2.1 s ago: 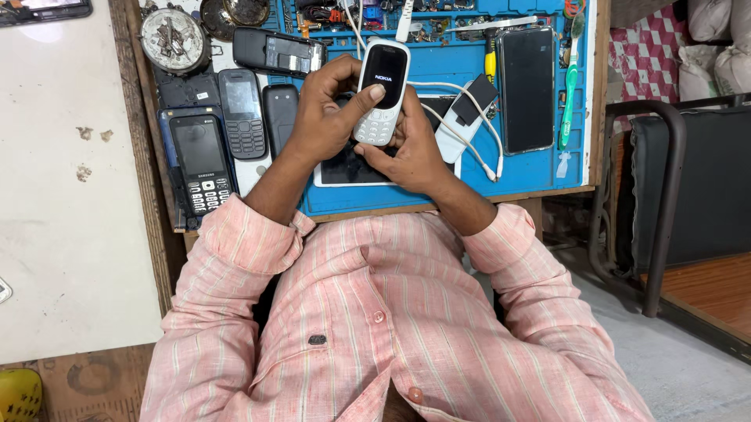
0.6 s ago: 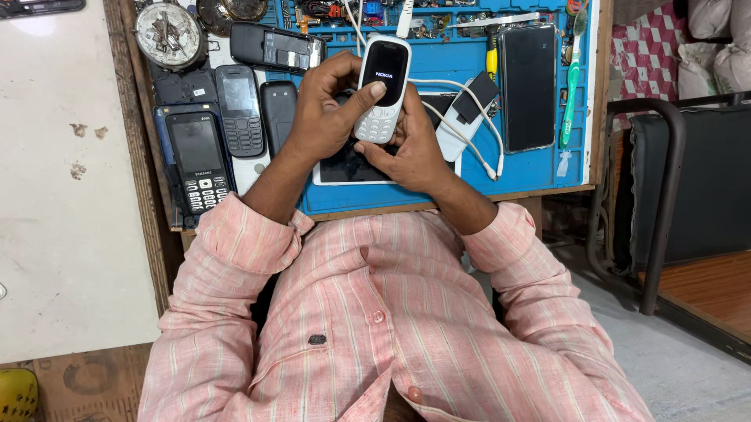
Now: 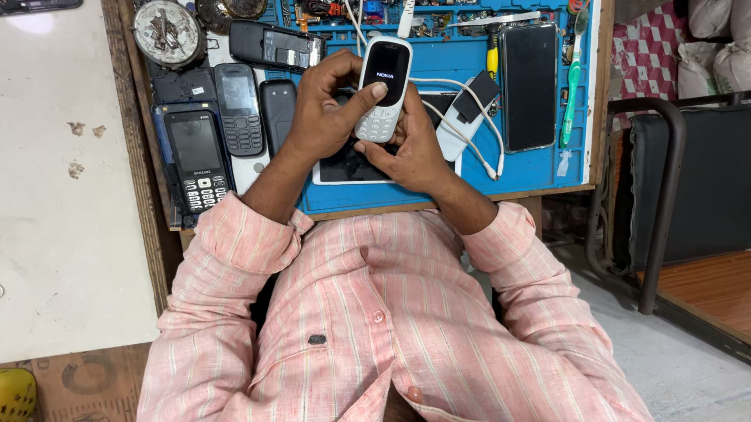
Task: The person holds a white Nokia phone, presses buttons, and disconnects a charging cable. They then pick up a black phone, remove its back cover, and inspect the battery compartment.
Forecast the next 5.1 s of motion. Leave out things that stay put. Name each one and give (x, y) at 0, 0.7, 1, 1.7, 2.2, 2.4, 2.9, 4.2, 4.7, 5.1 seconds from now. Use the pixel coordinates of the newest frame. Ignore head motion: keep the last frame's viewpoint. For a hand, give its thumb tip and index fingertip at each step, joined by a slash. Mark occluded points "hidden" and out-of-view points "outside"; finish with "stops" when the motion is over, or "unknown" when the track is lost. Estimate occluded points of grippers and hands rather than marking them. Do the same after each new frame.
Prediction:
white Nokia phone: (381, 90) (381, 91) (383, 91) (388, 94) (394, 104) (395, 103) (394, 104) (382, 88) (380, 87) (377, 79)
white charging cable: (452, 104) (452, 104) (452, 104) (452, 104) (447, 64) (449, 70) (454, 69) (430, 83) stops
left hand: (384, 88)/(375, 85) (386, 88)/(368, 89) (384, 90)/(377, 87) (387, 88)/(385, 73) (392, 97)/(399, 93) (394, 95)/(404, 96) (395, 95)/(407, 95) (384, 82)/(379, 81) (383, 80)/(380, 80) (378, 73)/(372, 75)
right hand: (360, 146)/(379, 83) (365, 149)/(380, 79) (364, 145)/(382, 82) (442, 57)/(445, 19) (438, 86)/(434, 67) (439, 93)/(437, 72) (444, 92)/(441, 76) (493, 111)/(507, 86) (471, 126)/(491, 86) (473, 129)/(490, 90)

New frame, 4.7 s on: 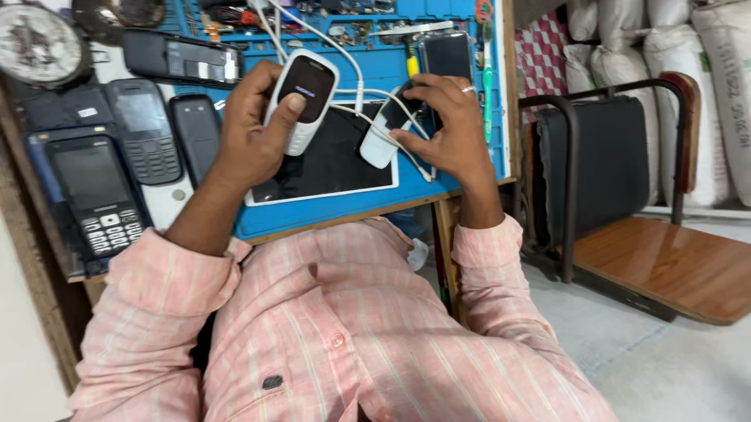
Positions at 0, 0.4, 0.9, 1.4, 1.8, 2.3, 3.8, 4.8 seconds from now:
white Nokia phone: (299, 102) (295, 94) (295, 90) (286, 87) (287, 91) (291, 89) (283, 91) (278, 81)
black phone battery: (398, 109) (398, 109) (408, 105) (409, 107) (421, 113) (414, 113) (435, 65) (423, 68)
left hand: (301, 95)/(299, 94) (295, 88)/(290, 89) (297, 84)/(278, 94) (286, 81)/(275, 85) (285, 85)/(276, 87) (291, 82)/(278, 86) (283, 82)/(274, 85) (278, 72)/(266, 78)
right hand: (396, 134)/(411, 95) (398, 137)/(410, 99) (399, 122)/(405, 89) (397, 115)/(403, 111) (410, 114)/(409, 94) (409, 114)/(404, 97) (441, 88)/(447, 46) (440, 74)/(433, 41)

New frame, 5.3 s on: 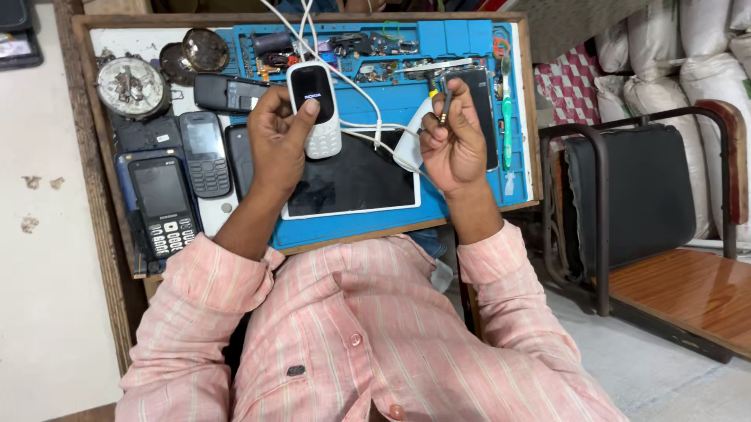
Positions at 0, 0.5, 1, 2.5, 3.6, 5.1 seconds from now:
white Nokia phone: (315, 110) (305, 109) (290, 120) (307, 125) (363, 99) (356, 118)
black phone battery: (446, 103) (445, 123) (424, 141) (418, 80) (479, 74) (388, 118)
black phone battery: hidden hidden (310, 126) (388, 101) hidden hidden
left hand: (313, 103)/(306, 103) (296, 98)/(303, 96) (288, 113)/(319, 89) (250, 88)/(331, 77) (347, 64)/(388, 49) (348, 76)/(381, 71)
right hand: (461, 103)/(453, 84) (440, 124)/(442, 113) (402, 146)/(404, 131) (402, 89)/(412, 69) (484, 82)/(480, 68) (395, 119)/(403, 94)

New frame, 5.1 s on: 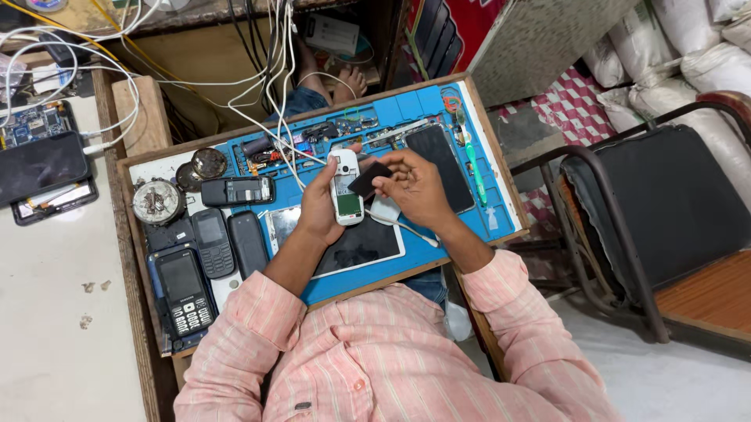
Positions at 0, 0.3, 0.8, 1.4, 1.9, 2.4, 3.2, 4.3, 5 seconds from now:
white Nokia phone: (345, 186) (346, 185) (349, 184) (347, 180) (346, 180) (357, 169) (348, 169) (336, 160) (336, 165)
white charging cable: (312, 158) (312, 158) (312, 158) (312, 158) (312, 158) (312, 158) (312, 158) (312, 158) (364, 189)
black phone battery: (370, 181) (359, 189) (355, 193) (349, 188) (347, 189) (358, 180) (353, 183) (341, 171) (340, 174)
left hand: (330, 157)/(359, 147) (330, 157)/(361, 146) (332, 156)/(365, 144) (325, 153)/(359, 140) (327, 155)/(360, 139) (342, 157)/(364, 141) (343, 156)/(356, 144) (341, 154)/(335, 133) (347, 154)/(341, 138)
right hand: (376, 180)/(378, 159) (364, 189)/(362, 167) (359, 193)/(360, 170) (351, 208)/(352, 163) (347, 221)/(350, 166) (351, 208)/(360, 160) (352, 202)/(355, 161) (389, 232)/(382, 176) (397, 208)/(392, 195)

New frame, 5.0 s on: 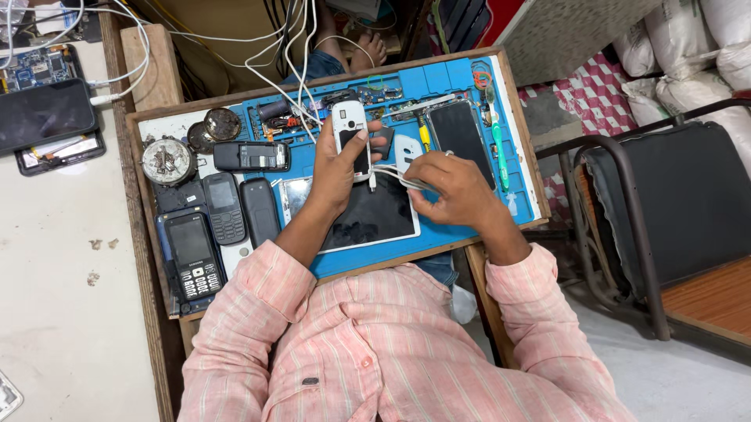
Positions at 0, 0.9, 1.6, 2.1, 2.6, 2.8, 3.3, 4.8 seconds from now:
white charging cable: (381, 170) (370, 160) stops
white phone back cover: (407, 157) (404, 159) (375, 205) (367, 217) (356, 141) (345, 134) (344, 140) hidden
left hand: (364, 131)/(358, 113) (364, 129)/(353, 104) (354, 133)/(350, 104) (348, 142)/(338, 96) (362, 140)/(361, 108) (362, 133)/(354, 107) (351, 130)/(362, 108) (397, 142)/(407, 135)
right hand: (412, 192)/(409, 178) (442, 146)/(435, 130) (416, 203)/(415, 191) (394, 247)/(391, 212) (378, 161)/(391, 117) (362, 170)/(369, 125) (369, 170)/(382, 131) unknown

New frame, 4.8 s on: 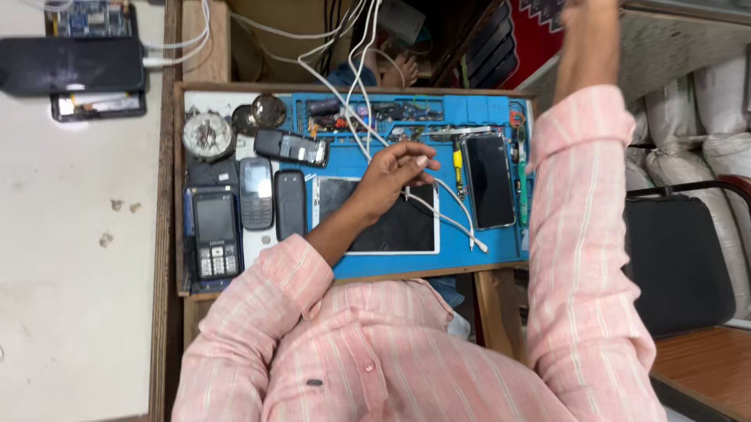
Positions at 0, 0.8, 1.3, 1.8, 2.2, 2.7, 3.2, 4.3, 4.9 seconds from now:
white charging cable: (411, 188) (411, 188) (411, 188) (390, 169) (418, 143) hidden hidden hidden hidden
black phone battery: (414, 164) (414, 164) (414, 164) (414, 164) (414, 164) (414, 164) (414, 164) (414, 188) (410, 193)
black phone with open back: (291, 148) (291, 148) (291, 148) (291, 148) (291, 148) (291, 148) (291, 148) (280, 169) (288, 168)
left hand: (422, 159)/(431, 153) (402, 154)/(410, 146) (357, 151)/(358, 140) (388, 248)/(391, 210) (365, 271)/(381, 227) (362, 279)/(377, 230) (340, 228)/(328, 179) (273, 191)/(269, 162) (273, 184)/(278, 140)

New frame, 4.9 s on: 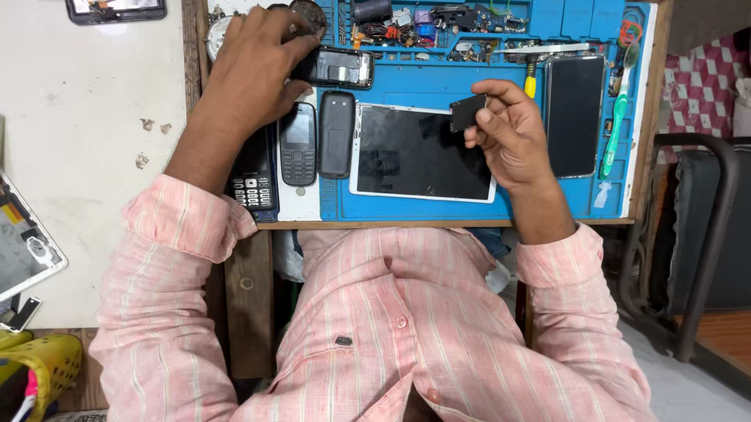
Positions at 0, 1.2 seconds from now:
black phone battery: (468, 113) (441, 126)
right hand: (483, 112)/(478, 90) (465, 120)/(464, 100)

